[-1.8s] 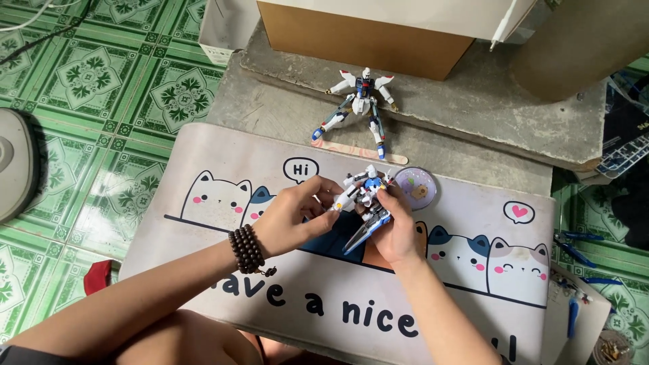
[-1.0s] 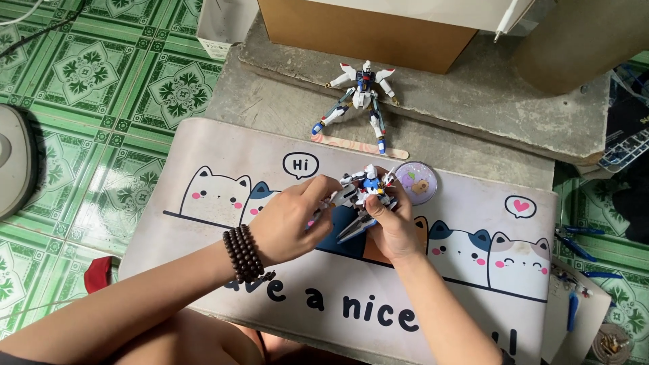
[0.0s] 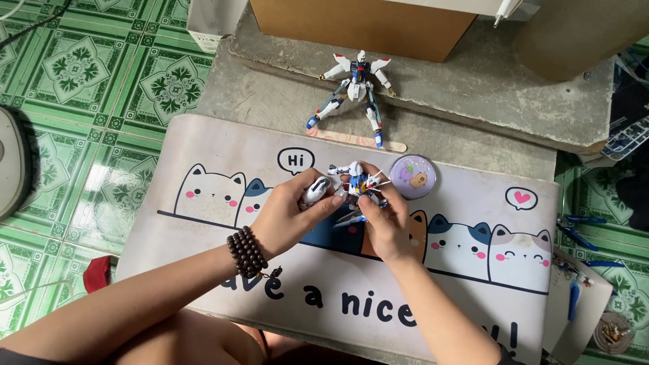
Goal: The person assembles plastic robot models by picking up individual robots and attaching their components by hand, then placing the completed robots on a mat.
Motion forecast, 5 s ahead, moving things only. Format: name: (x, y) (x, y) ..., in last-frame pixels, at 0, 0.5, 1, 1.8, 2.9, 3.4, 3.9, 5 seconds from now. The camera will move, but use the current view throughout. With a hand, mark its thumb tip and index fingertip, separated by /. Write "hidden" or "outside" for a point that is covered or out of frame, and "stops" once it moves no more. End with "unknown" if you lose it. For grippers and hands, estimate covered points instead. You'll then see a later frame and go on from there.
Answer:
white and blue robot upper body with shield: (358, 188) (351, 190) (350, 191) (349, 190) (362, 193) (365, 195) (368, 204) (367, 208)
white robot leg with red foot: (316, 192) (312, 187) (312, 186) (312, 188) (326, 204) (323, 208) (333, 229) (339, 240)
left hand: (339, 198)/(330, 194) (328, 197)/(325, 192) (327, 192)/(326, 195) (324, 191)/(318, 194) (334, 209)/(337, 195) (350, 216)/(348, 197) (347, 225)/(345, 217) (347, 230)/(349, 221)
right hand: (360, 197)/(361, 164) (358, 183)/(351, 182) (351, 181)/(353, 197) (347, 188)/(348, 181) (345, 203)/(359, 174) (360, 204)/(362, 175) (366, 223)/(351, 184) (366, 231)/(351, 190)

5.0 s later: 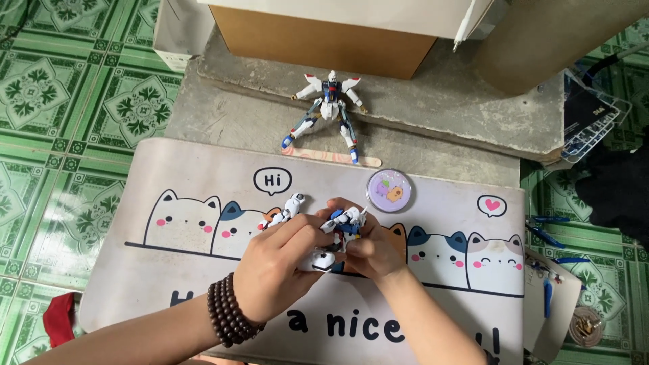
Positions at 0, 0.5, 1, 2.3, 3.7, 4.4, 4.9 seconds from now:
white and blue robot upper body with shield: (347, 224) (344, 220) (344, 223) (335, 219) (325, 209) (329, 210) (322, 218)
white robot leg with red foot: (319, 261) (309, 249) (304, 247) (294, 234) (283, 217) (283, 219) (279, 230)
left hand: (328, 250)/(329, 241) (327, 249)/(322, 234) (323, 247)/(320, 238) (321, 236)/(319, 220) (315, 218)/(313, 208) (308, 213)/(311, 222) (301, 203)/(310, 219)
right hand: (347, 247)/(330, 207) (341, 238)/(328, 203) (339, 238)/(330, 207) (326, 236)/(325, 195) (331, 216)/(328, 189) (354, 209)/(333, 192) (324, 238)/(330, 184)

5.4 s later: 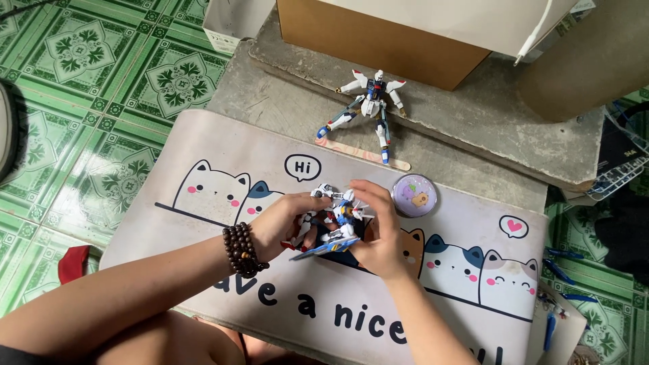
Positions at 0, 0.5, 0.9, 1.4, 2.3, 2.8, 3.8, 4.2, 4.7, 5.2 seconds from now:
white and blue robot upper body with shield: (343, 215) (349, 209) (356, 207) (347, 206) (348, 208) (347, 211) (346, 211) (348, 212) (345, 212) (352, 209)
white robot leg with red foot: (305, 223) (310, 200) (315, 198) (312, 197) (309, 205) (303, 203) (302, 198) (306, 202) (304, 204) (311, 205)
left hand: (331, 200)/(335, 211) (336, 204)/(338, 202) (341, 205)/(340, 192) (332, 202)/(334, 194) (336, 207)/(340, 199) (336, 208)/(337, 201) (330, 201)/(331, 195) (339, 205)/(339, 196) stops
right hand: (340, 224)/(355, 190) (377, 206)/(359, 175) (364, 214)/(356, 181) (363, 229)/(356, 189) (339, 232)/(352, 191) (338, 237)/(351, 195) (337, 233)/(355, 196) (332, 234)/(350, 196) (337, 236)/(344, 198) (336, 233)/(348, 194)

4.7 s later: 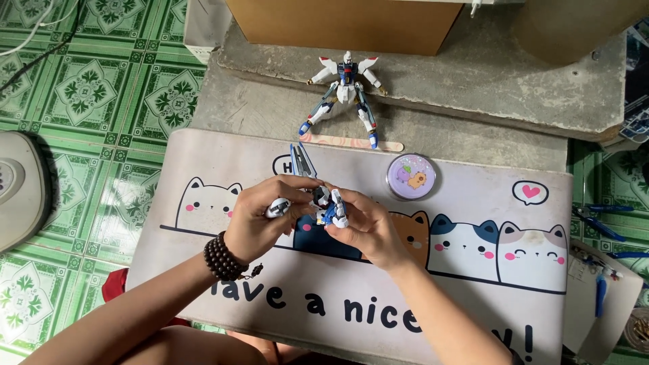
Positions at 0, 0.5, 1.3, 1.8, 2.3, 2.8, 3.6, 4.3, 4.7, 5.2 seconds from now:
white and blue robot upper body with shield: (328, 207) (332, 204) (330, 207) (331, 209) (332, 205) (330, 202) (341, 197) (345, 200) (353, 201) (353, 207)
white robot leg with red foot: (278, 208) (284, 208) (277, 203) (276, 206) (279, 210) (289, 201) (286, 194) (298, 201) (301, 207) (304, 226)
left hand: (312, 204)/(312, 198) (315, 201)/(315, 195) (313, 206)/(310, 199) (313, 207)/(310, 200) (316, 208)/(314, 202) (311, 200)/(314, 183) (319, 205)/(319, 190) (328, 216)/(327, 200) (332, 221)/(332, 201) (324, 232)/(324, 212)
right hand: (327, 231)/(329, 192) (323, 230)/(330, 187) (326, 234)/(331, 195) (324, 235)/(331, 198) (324, 230)/(328, 196) (331, 224)/(326, 192) (339, 209)/(341, 180) (332, 206)/(334, 177) (341, 212)/(341, 181) (338, 225)/(342, 187)

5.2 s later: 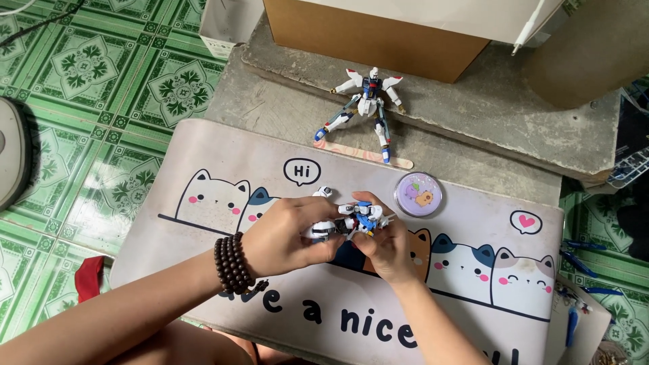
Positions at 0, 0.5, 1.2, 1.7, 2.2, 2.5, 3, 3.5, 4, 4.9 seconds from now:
white and blue robot upper body with shield: (365, 217) (366, 223) (364, 219) (360, 214) (360, 208) (359, 206) (362, 202) (362, 205) (361, 204) (368, 216)
white robot leg with red foot: (322, 230) (315, 232) (319, 228) (317, 220) (316, 206) (314, 205) (317, 204) (313, 206) (314, 205) (321, 218)
left hand: (342, 238)/(344, 218) (339, 237)/(340, 222) (347, 241)/(340, 218) (349, 227)/(345, 208) (350, 218)/(343, 205) (352, 216)/(346, 207) (356, 215)/(349, 203) (349, 220)/(346, 203) (350, 220)/(349, 199) (357, 232)/(355, 211)
right hand: (350, 234)/(354, 197) (358, 236)/(357, 207) (359, 235)/(360, 194) (360, 223)/(355, 191) (359, 217)/(362, 193) (358, 212)/(360, 189) (360, 205)/(361, 185) (364, 209)/(362, 184) (357, 210)/(361, 182) (360, 227)/(370, 199)

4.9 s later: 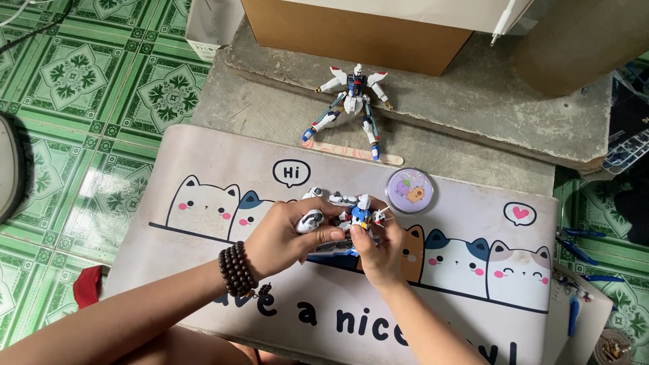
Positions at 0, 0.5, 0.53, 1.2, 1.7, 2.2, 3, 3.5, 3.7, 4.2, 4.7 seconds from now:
white and blue robot upper body with shield: (359, 216) (363, 217) (364, 217) (360, 215) (357, 212) (358, 213) (360, 223) (339, 215) (333, 225) (341, 223) (344, 215)
white robot leg with red foot: (309, 221) (311, 226) (311, 227) (310, 221) (312, 215) (303, 209) (285, 204) (269, 209) stops
left hand: (345, 234)/(343, 213) (346, 233)/(345, 214) (347, 233)/(345, 214) (342, 228)/(342, 213) (342, 225)/(343, 213) (329, 211)/(338, 211) (287, 214)/(286, 184) (232, 357)/outside outside (252, 347)/(250, 347) (257, 356)/(260, 363)
right hand: (351, 228)/(360, 199) (353, 227)/(360, 199) (353, 227)/(361, 199) (349, 223)/(359, 196) (347, 217)/(351, 199) (355, 211)/(346, 196) (372, 216)/(336, 204) (344, 206)/(321, 202) (336, 219)/(317, 211) (341, 214)/(334, 206) (347, 209)/(337, 201)

